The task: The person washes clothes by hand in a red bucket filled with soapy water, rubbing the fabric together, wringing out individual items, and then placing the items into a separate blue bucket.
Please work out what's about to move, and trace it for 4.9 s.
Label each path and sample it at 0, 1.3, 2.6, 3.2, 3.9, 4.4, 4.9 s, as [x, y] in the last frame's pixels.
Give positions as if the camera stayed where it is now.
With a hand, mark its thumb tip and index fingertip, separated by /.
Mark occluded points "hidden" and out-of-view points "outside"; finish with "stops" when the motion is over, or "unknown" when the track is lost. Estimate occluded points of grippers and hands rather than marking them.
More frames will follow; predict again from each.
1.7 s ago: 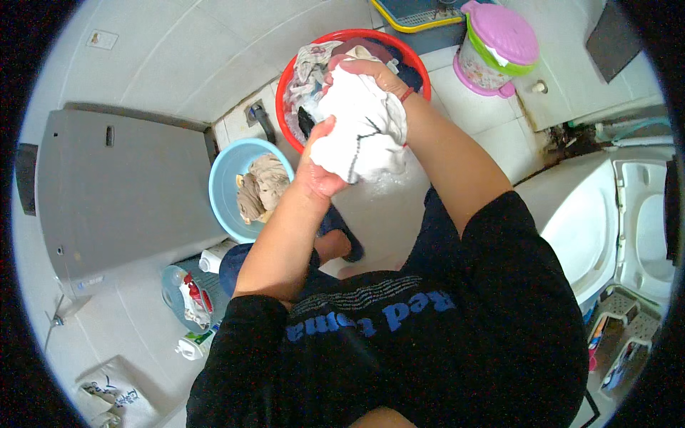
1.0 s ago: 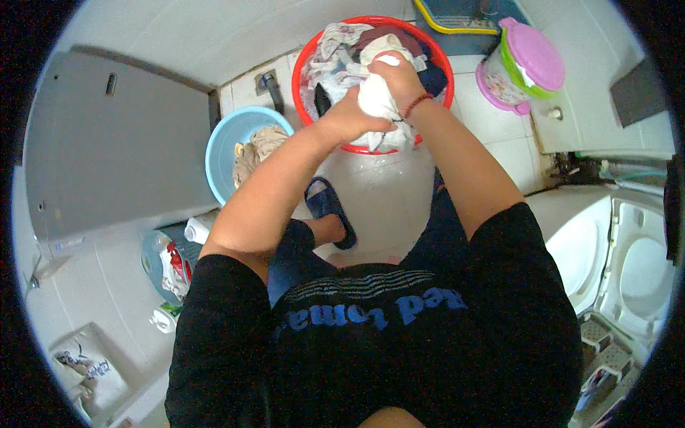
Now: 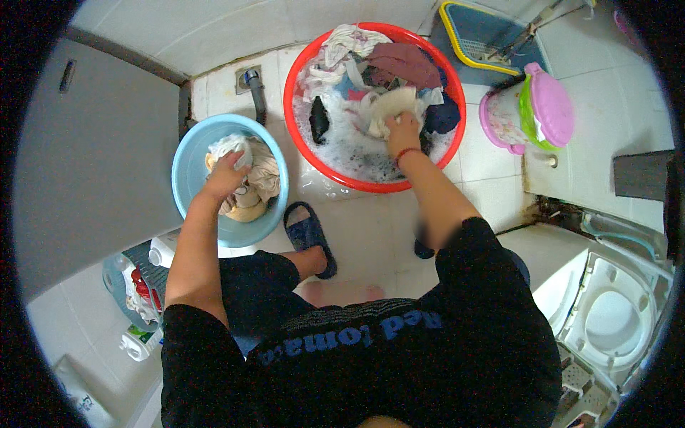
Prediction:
cream garment: [392, 109] [393, 141] [387, 120] [375, 147] [364, 133] [391, 135] [379, 141]
left hand: [248, 169]/[241, 152] [362, 183]/[352, 176] [372, 119]/[363, 109] [363, 165]/[362, 160] [339, 97]/[371, 98] [381, 124]/[368, 112] [350, 162]/[352, 153]
right hand: [384, 134]/[389, 116] [372, 177]/[370, 167] [382, 119]/[391, 109] [367, 161]/[370, 151] [342, 149]/[351, 125] [408, 110]/[409, 111] [368, 156]/[366, 146]

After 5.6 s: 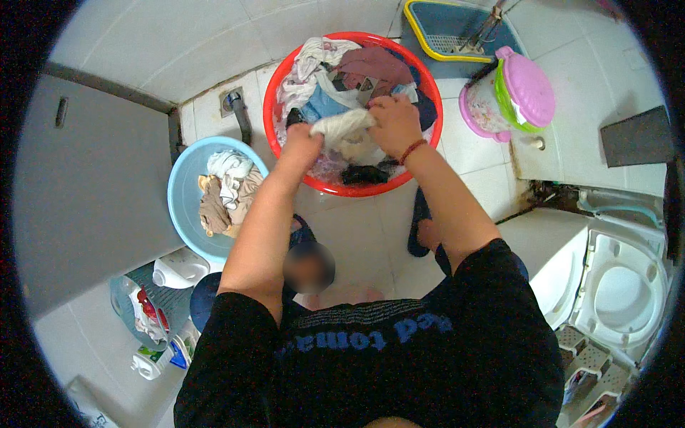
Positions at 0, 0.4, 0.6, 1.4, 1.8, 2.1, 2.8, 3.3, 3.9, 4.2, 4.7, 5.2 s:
cream garment: [348, 132] [347, 159] [346, 156] [343, 128] [361, 148] [344, 122] [231, 195] [225, 198] stops
white and pink garment: hidden hidden hidden hidden hidden hidden [330, 162] [331, 149] [367, 137] [363, 147] [359, 157] [354, 98]
left hand: [323, 137]/[319, 124] [344, 181]/[340, 180] [341, 180]/[338, 178] [321, 105]/[352, 101] [366, 128]/[381, 127] [356, 144]/[341, 123] [254, 168]/[250, 156] [324, 126]/[351, 120] [361, 113]/[375, 110] [343, 140]/[315, 116] [342, 181]/[336, 177] [351, 43]/[358, 51]
right hand: [368, 129]/[368, 114] [358, 158]/[356, 147] [354, 161]/[356, 157] [374, 101]/[346, 102] [347, 83]/[355, 84] [320, 88]/[329, 78] [357, 157]/[362, 155] [327, 179]/[324, 153] [372, 94]/[375, 94] [407, 121]/[411, 118] [364, 176]/[362, 169] [360, 141]/[359, 125]

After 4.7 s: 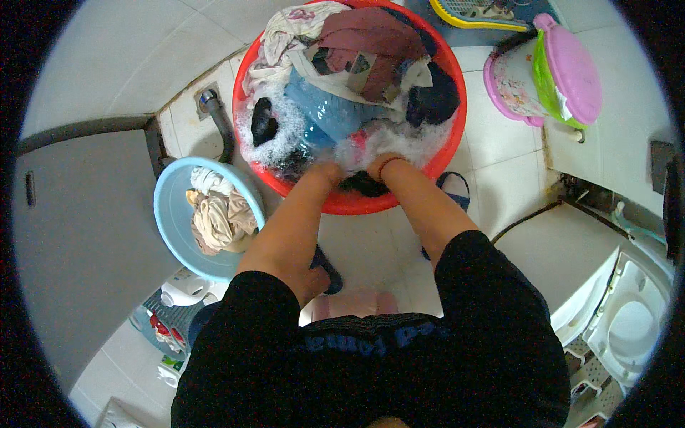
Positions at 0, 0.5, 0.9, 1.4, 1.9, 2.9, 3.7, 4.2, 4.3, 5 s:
white and pink garment: [364, 147] [325, 113] [319, 101] [327, 151] [355, 147] [277, 152] [348, 139] [359, 135] [352, 142] [322, 154]
left hand: [345, 177]/[338, 170] [248, 56]/[284, 58] [250, 132]/[198, 79] [357, 179]/[358, 154] [357, 159]/[355, 158] [255, 100]/[310, 60] [320, 151]/[306, 115] [339, 179]/[341, 163] [338, 158]/[337, 143] [273, 129]/[329, 107]
right hand: [370, 172]/[368, 160] [353, 153]/[352, 128] [376, 67]/[355, 30] [387, 162]/[384, 145] [367, 151]/[371, 142] [258, 231]/[221, 202] [378, 140]/[377, 129] [382, 161]/[379, 153] [384, 162]/[381, 154] [316, 278]/[275, 176]

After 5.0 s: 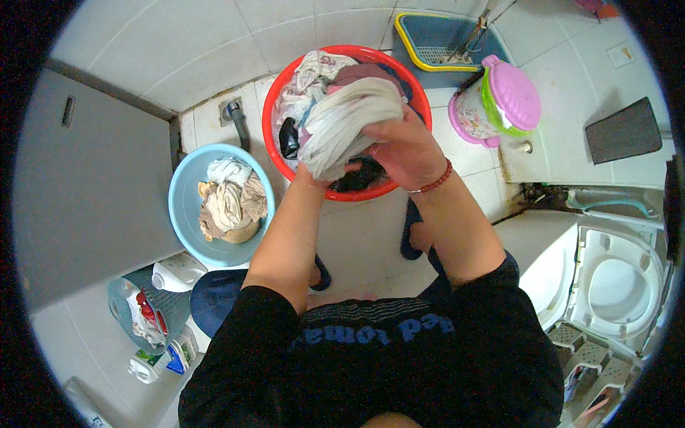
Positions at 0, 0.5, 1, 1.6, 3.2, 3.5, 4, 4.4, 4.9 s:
white and pink garment: [348, 123] [338, 133] [353, 149] [340, 167] [318, 115] [363, 134] [347, 166] [352, 166] [342, 133]
left hand: [308, 119]/[341, 115] [328, 113]/[353, 101] [316, 133]/[327, 129] [348, 187]/[339, 176] [322, 88]/[340, 81] [338, 119]/[350, 115] [347, 184]/[341, 162] [342, 180]/[340, 175] [342, 128]/[347, 103]
right hand: [366, 129]/[351, 97] [316, 174]/[331, 167] [375, 101]/[374, 108] [355, 174]/[352, 166] [313, 132]/[333, 119] [395, 84]/[371, 99] [358, 179]/[357, 161] [358, 172]/[363, 161] [374, 101]/[349, 93]

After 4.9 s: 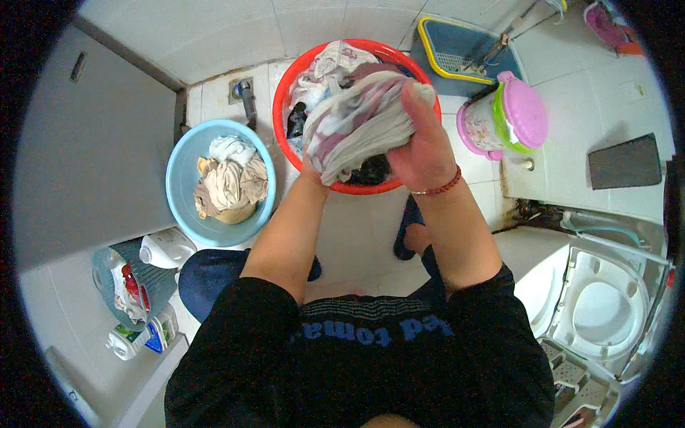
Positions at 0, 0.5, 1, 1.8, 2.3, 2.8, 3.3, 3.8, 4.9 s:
white and pink garment: [361, 123] [358, 116] [372, 142] [346, 158] [354, 150] [405, 134] [448, 162] [418, 151] [201, 184]
left hand: [359, 119]/[367, 95] [340, 85]/[368, 79] [350, 115]/[366, 117] [342, 188]/[338, 183] [334, 146]/[351, 155] [365, 99]/[393, 97] [430, 165]/[417, 129] [386, 161]/[374, 135] [219, 190]/[192, 174]
right hand: [403, 95]/[377, 84] [323, 146]/[329, 118] [383, 88]/[372, 97] [355, 173]/[357, 163] [344, 155]/[343, 142] [414, 92]/[391, 91] [400, 89]/[390, 79] [381, 97]/[386, 86] [350, 143]/[338, 127]

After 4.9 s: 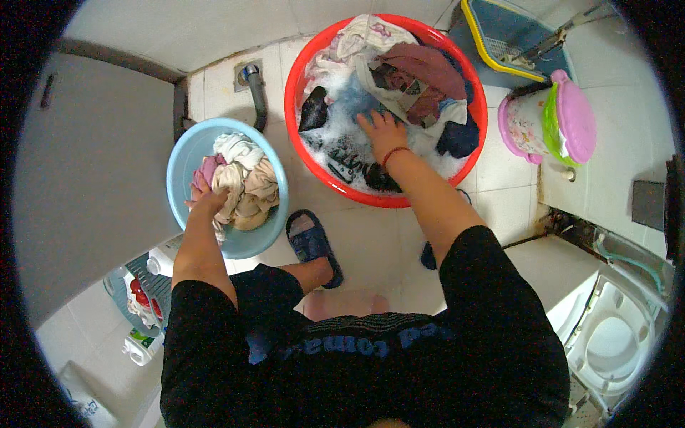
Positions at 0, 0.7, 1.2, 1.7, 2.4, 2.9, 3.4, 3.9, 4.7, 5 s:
blue garment: [359, 105] [431, 101] [527, 109] [391, 139] [376, 171] [403, 135] [454, 109] [367, 151] [396, 115] [527, 119]
left hand: [228, 190]/[197, 173] [362, 148]/[348, 84] [481, 45]/[470, 52] [382, 152]/[375, 120] [353, 188]/[350, 181] [398, 140]/[394, 96] [366, 19]/[377, 26] [356, 169]/[368, 143] [391, 38]/[406, 49] unknown
right hand: [379, 140]/[364, 119] [442, 121]/[437, 90] unknown

